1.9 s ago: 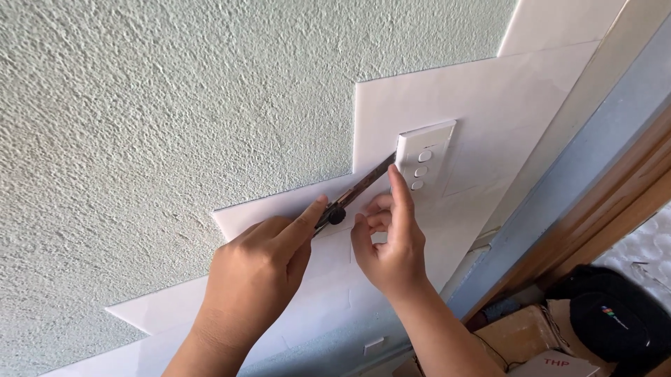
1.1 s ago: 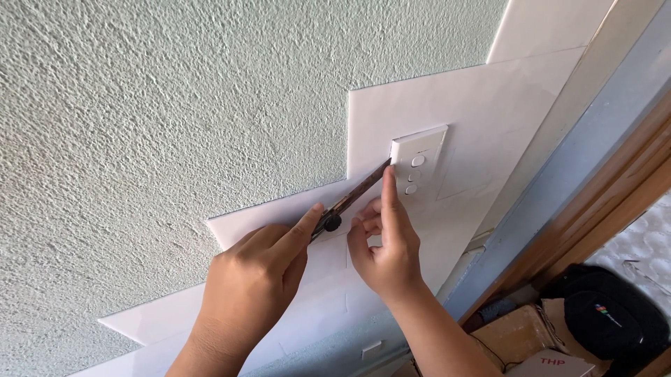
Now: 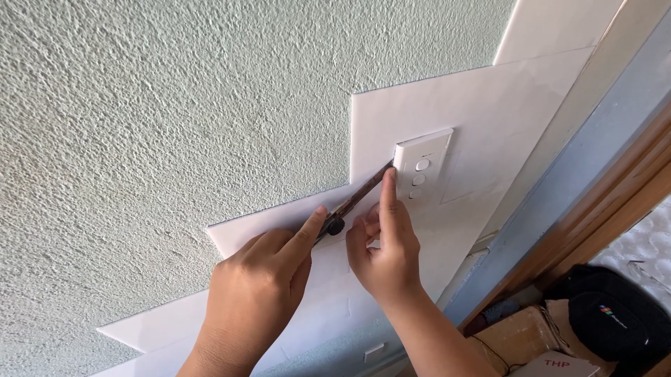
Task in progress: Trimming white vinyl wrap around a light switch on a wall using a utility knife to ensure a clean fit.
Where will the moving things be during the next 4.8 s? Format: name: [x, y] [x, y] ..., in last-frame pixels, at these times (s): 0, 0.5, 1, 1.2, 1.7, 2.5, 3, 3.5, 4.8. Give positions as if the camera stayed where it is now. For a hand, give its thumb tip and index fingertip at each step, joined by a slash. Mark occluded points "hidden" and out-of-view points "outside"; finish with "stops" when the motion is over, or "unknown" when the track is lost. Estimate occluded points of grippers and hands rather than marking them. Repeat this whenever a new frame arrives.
utility knife: [334, 219] [333, 226] [335, 228] [336, 224] [335, 219] [334, 232] [337, 214] [336, 212] [407, 233]
left hand: [295, 250]/[321, 212] [297, 256]/[321, 217] [300, 255]/[322, 218] [301, 254]/[323, 215] [300, 248]/[323, 210] [300, 260]/[321, 223] [300, 243]/[323, 204] [301, 240]/[321, 204] [343, 231]/[351, 195]
right hand: [365, 216]/[393, 179] [348, 236]/[389, 181] [349, 235]/[392, 182] [351, 233]/[393, 179] [353, 225]/[391, 175] [345, 241]/[392, 185] [350, 227]/[395, 166] [348, 229]/[396, 163] [410, 245]/[392, 247]

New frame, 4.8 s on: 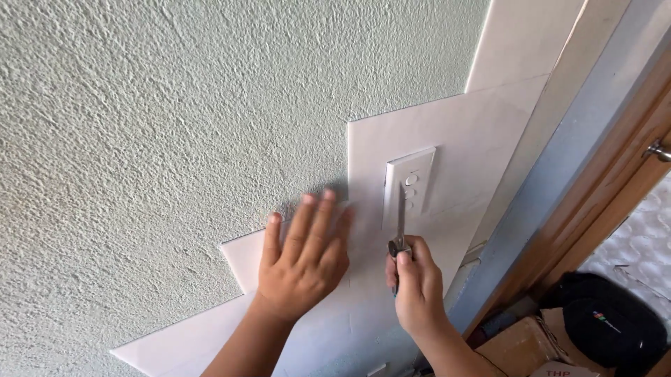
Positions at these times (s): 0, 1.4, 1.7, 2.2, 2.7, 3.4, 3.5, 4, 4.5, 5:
utility knife: [399, 244] [382, 235] [385, 235] [385, 241] [392, 248] [389, 230] stops
right hand: [403, 254]/[387, 258] [389, 242]/[372, 248] [391, 243]/[377, 248] [391, 248]/[377, 256] [398, 255]/[382, 268] [396, 239]/[380, 247] [396, 240]/[379, 248] [394, 235]/[379, 247] stops

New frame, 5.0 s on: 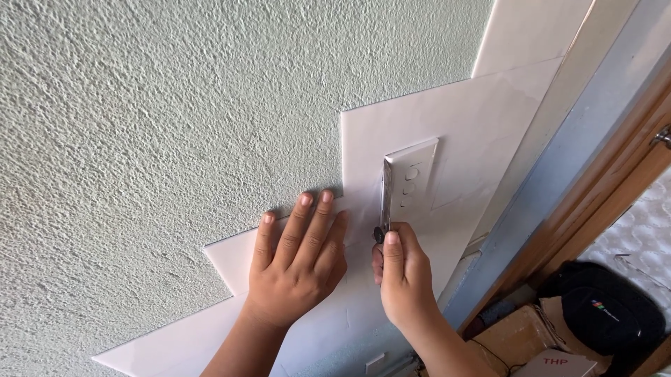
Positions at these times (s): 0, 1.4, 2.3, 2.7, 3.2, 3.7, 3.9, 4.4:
utility knife: [385, 226] [386, 234] [387, 236] [387, 236] [389, 239] [392, 243] [396, 247] [374, 262]
left hand: [334, 243]/[344, 214] [333, 245]/[344, 214] [335, 247]/[344, 215] [333, 247]/[344, 215] [334, 245]/[344, 215] [333, 246]/[345, 214] [332, 245]/[345, 215] [356, 284]/[357, 246]
right hand: [392, 234]/[376, 246] [393, 241]/[378, 255] [394, 243]/[380, 258] [394, 243]/[380, 257] [395, 245]/[379, 259] [399, 250]/[383, 261] [404, 254]/[387, 264] [384, 273]/[367, 259]

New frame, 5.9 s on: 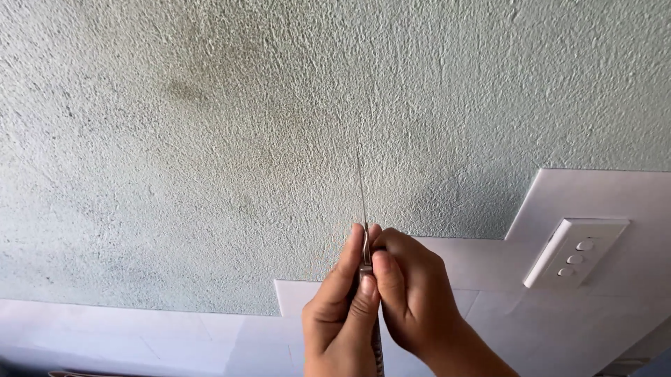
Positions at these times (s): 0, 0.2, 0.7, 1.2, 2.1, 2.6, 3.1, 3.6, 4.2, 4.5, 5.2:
utility knife: [367, 268] [371, 262] [470, 248] [549, 270] [604, 304] [563, 306] [542, 303] [540, 306] [543, 302] [540, 303] [550, 302]
left hand: [374, 281]/[356, 231] [379, 273]/[361, 226] [482, 263]/[461, 217] [547, 263]/[506, 217] [643, 292]/[619, 255] [535, 295]/[530, 259] stops
right hand: [385, 248]/[383, 279] [376, 267]/[375, 232] [499, 258]/[478, 243] [590, 295]/[570, 283] [591, 301]/[584, 320] [588, 320]/[535, 296] [550, 315]/[524, 291] [545, 315]/[521, 294] [548, 311]/[525, 288] [545, 312]/[524, 291] [551, 312]/[533, 290]

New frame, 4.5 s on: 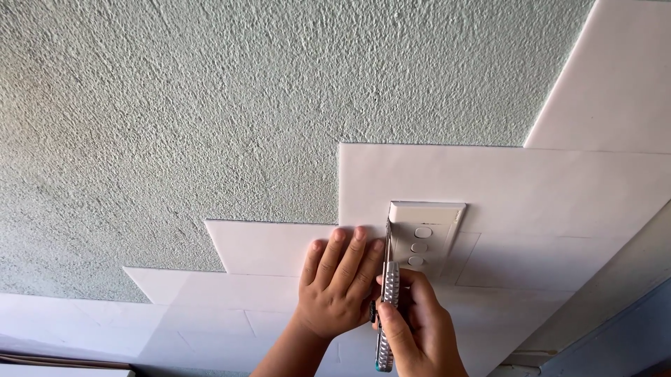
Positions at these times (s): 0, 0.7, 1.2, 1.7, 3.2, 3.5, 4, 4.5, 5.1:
utility knife: [388, 294] [394, 294] [469, 301] [459, 293] [453, 289] [453, 295] [452, 292] [456, 298] [450, 293]
right hand: [384, 304]/[379, 281] [390, 304]/[383, 280] [482, 297]/[455, 296] [468, 287]/[447, 292] [458, 291]/[449, 290] [459, 296]/[447, 298] [454, 293]/[446, 290] [465, 295]/[446, 299] [453, 295]/[447, 293]

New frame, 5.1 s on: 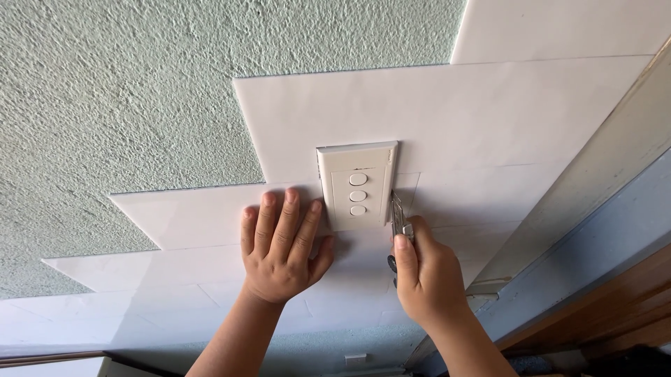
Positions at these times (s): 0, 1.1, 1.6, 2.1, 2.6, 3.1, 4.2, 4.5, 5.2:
utility knife: [401, 239] [400, 244] [403, 251] [441, 245] [465, 229] [500, 173] outside outside outside
left hand: [331, 243]/[316, 205] [327, 241]/[316, 206] [325, 242]/[315, 209] [257, 266]/[212, 234] [232, 286]/[220, 255] [300, 252]/[271, 199] outside [527, 9]/outside outside
right hand: [402, 240]/[398, 239] [401, 246]/[395, 238] [404, 251]/[400, 260] [440, 234]/[426, 251] [444, 227]/[425, 239] [484, 157]/[454, 172] outside outside outside

